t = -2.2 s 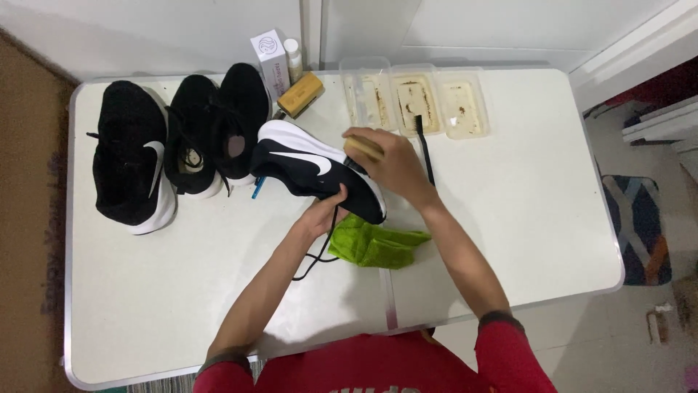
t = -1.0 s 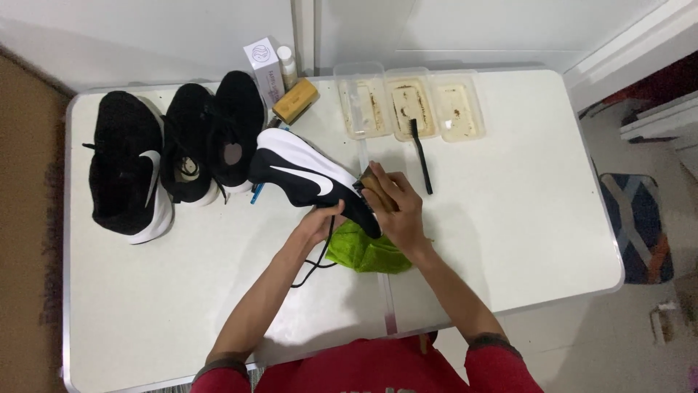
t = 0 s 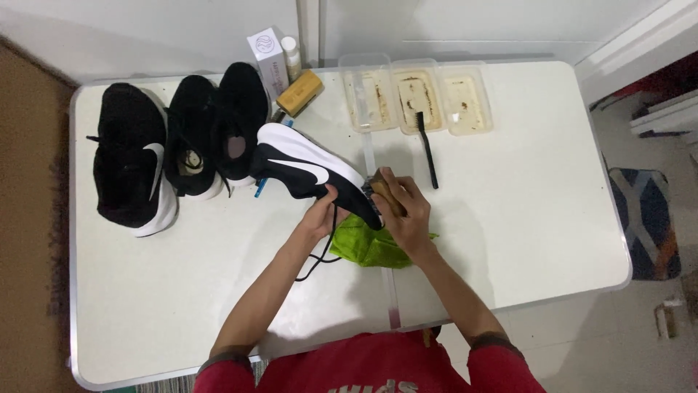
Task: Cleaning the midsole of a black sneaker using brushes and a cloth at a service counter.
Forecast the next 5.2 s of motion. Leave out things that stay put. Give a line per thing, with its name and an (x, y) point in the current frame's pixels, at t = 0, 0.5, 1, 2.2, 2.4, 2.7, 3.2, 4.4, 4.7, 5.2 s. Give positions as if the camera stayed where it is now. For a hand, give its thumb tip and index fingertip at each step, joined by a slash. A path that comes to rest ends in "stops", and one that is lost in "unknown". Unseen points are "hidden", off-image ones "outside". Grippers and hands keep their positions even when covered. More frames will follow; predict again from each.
wooden shoe brush with dark bristles: (384, 192) (396, 209) (356, 150) (362, 159) (347, 143) (366, 162) (389, 203) (358, 161) (367, 179) (381, 199)
right hand: (375, 193)/(384, 166) (387, 208)/(399, 183) (342, 155)/(339, 131) (350, 162)/(345, 138) (335, 148)/(330, 125) (362, 165)/(358, 135) (379, 207)/(392, 183) (346, 164)/(351, 134) (355, 179)/(358, 150) (372, 195)/(374, 172)

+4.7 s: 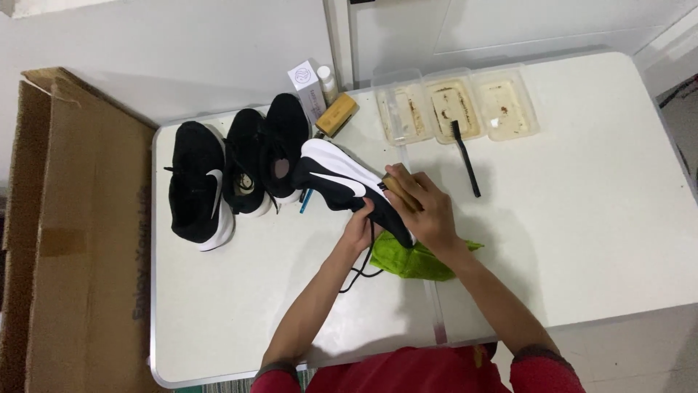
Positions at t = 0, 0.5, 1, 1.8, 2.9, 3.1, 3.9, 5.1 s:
wooden shoe brush with dark bristles: (399, 192) (415, 211) (387, 170) (437, 187) (433, 166) stops
green microfiber cloth: (412, 260) (412, 260) (412, 260) (412, 260) (412, 260) (410, 260) (436, 270) (400, 209)
right hand: (386, 192)/(386, 165) (404, 207)/(404, 185) (374, 173)/(370, 149) (431, 185)/(443, 164) (427, 245)/(411, 216) (419, 261)/(416, 231) (438, 276)/(421, 255) (385, 209)/(371, 167)

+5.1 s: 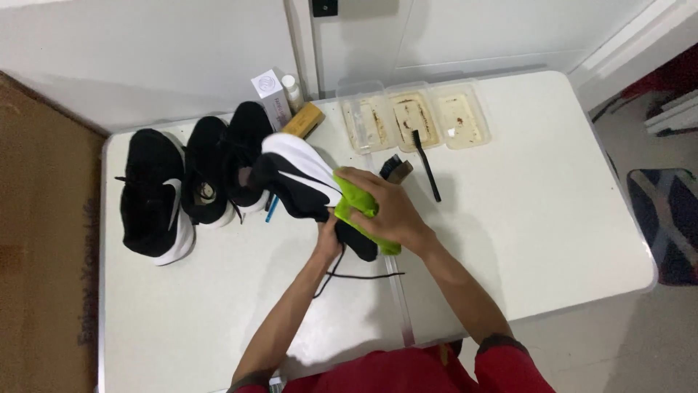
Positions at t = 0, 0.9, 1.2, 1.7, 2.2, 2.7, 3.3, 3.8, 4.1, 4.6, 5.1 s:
black sneaker with white midsole: (311, 188) (285, 150) (277, 153) (295, 154) (273, 155) (280, 154) (273, 149) (281, 151) (269, 148) (309, 152) (308, 152)
wooden shoe brush with dark bristles: (396, 169) (396, 169) (396, 169) (394, 173) (376, 121) (363, 113) (376, 195) (372, 161) (373, 201) (380, 171) (372, 194)
green microfiber cloth: (360, 207) (383, 218) (376, 234) (392, 238) stops
left hand: (340, 204)/(341, 206) (299, 150)/(322, 151) (284, 152)/(315, 145) (322, 168)/(324, 169) (288, 165)/(307, 170) (298, 157)/(311, 170) (294, 147)/(302, 163) (316, 152)/(308, 166) (301, 143)/(299, 151) (335, 152)/(315, 152) (337, 150)/(313, 152)
right hand: (349, 211)/(334, 170) (367, 235)/(361, 208) (362, 247)/(352, 225) (385, 183)/(403, 147) (363, 132)/(383, 100) (360, 121)/(368, 98) (375, 187)/(369, 152) (369, 153)/(363, 118) (376, 202)/(377, 166) (373, 201)/(373, 166) (377, 172)/(384, 173)

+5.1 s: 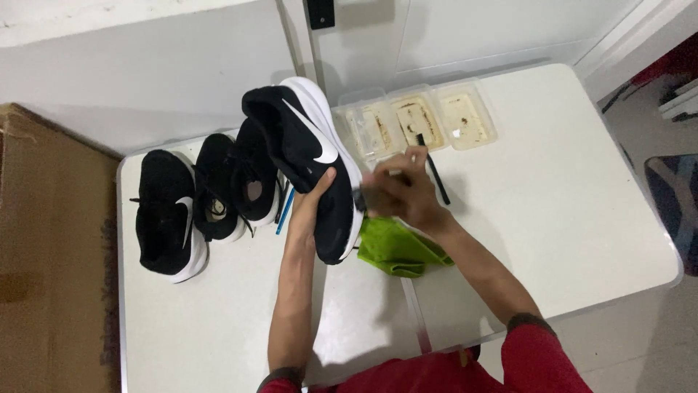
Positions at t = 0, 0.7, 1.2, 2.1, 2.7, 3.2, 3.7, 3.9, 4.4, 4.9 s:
black sneaker with white midsole: (312, 163) (302, 162) (311, 164) (298, 161) (297, 159) (289, 157) (271, 158) (281, 158) (292, 159) (309, 157)
wooden shoe brush with dark bristles: (377, 200) (368, 205) (374, 195) (399, 185) (401, 168) (401, 172) (352, 152) (334, 145) (347, 154) (347, 154)
green microfiber cloth: (399, 248) (399, 248) (399, 248) (399, 248) (399, 248) (399, 248) (399, 248) (399, 248) (399, 248) (409, 195)
left hand: (339, 159)/(317, 162) (326, 153)/(307, 161) (342, 159)/(318, 163) (324, 155)/(315, 159) (321, 155)/(312, 157) (314, 154)/(303, 155) (292, 156)/(293, 163) (301, 152)/(303, 159) (316, 154)/(303, 155) (338, 159)/(304, 156)
right hand: (380, 178)/(388, 180) (367, 216)/(367, 179) (370, 199)/(372, 171) (396, 184)/(405, 164) (394, 170)/(412, 150) (398, 177)/(412, 150) (342, 160)/(351, 127) (329, 154)/(334, 124) (354, 217)/(355, 182) (397, 191)/(395, 160)

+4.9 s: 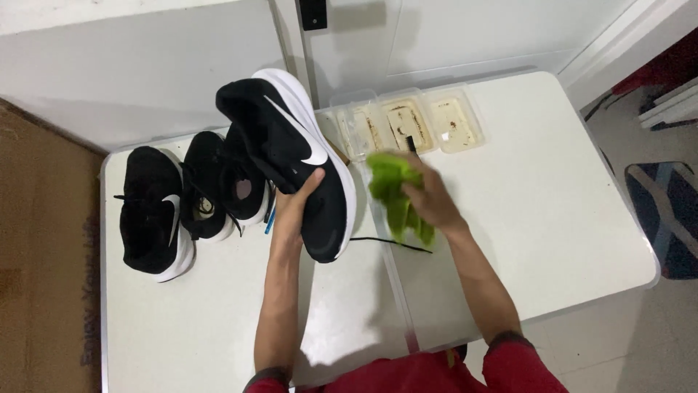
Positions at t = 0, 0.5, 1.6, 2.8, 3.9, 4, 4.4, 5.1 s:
black sneaker with white midsole: (298, 158) (298, 157) (354, 186) (337, 224) (337, 236) (334, 236) (325, 224) (326, 228)
green microfiber cloth: (397, 196) (363, 208) (392, 241) stops
blue toothbrush: (270, 219) (270, 219) (270, 219) (270, 219) (285, 225) (306, 212) (354, 185) (386, 183)
left hand: (327, 160)/(293, 157) (333, 158)/(296, 158) (405, 212)/(392, 204) (289, 186)/(329, 174) (301, 211)/(322, 207) (308, 205)/(321, 202) (312, 172)/(307, 177) (310, 181)/(290, 171)
right hand: (385, 192)/(384, 162) (373, 227)/(341, 186) (402, 141)/(409, 127) (342, 151)/(331, 143) (336, 189)/(340, 192) (337, 192)/(345, 194) (354, 190)/(355, 190) (396, 230)/(394, 219)

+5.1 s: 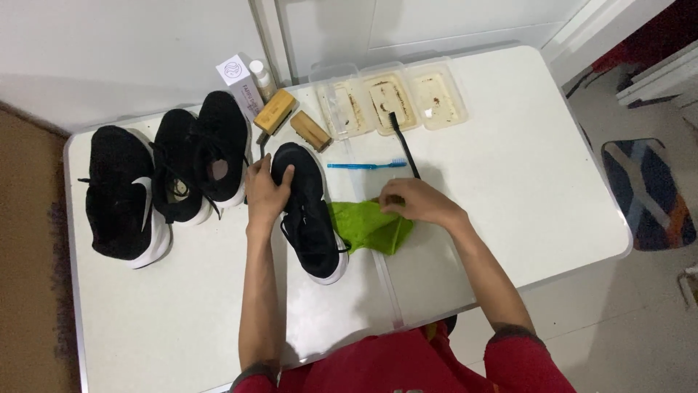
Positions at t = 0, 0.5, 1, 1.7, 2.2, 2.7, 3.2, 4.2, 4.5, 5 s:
green microfiber cloth: (372, 225) (383, 227) (408, 223) (415, 212) (398, 213) (402, 212) (442, 175) (421, 223) (415, 227) (406, 238)
left hand: (291, 164)/(271, 154) (381, 220)/(386, 184) (379, 206)/(400, 194) (355, 172)/(365, 160) (356, 224)/(356, 216) (349, 197)/(351, 174) (362, 194)/(359, 182) (384, 285)/(406, 268) (402, 311)/(415, 271) (394, 297)/(421, 282)
right hand: (382, 214)/(379, 202) (386, 215)/(378, 198) (416, 180)/(407, 183) (477, 127)/(482, 125) (441, 219)/(435, 200) (437, 189)/(440, 178) (487, 157)/(495, 147) (494, 157)/(490, 164) (444, 179)/(470, 168) (451, 228)/(435, 240)

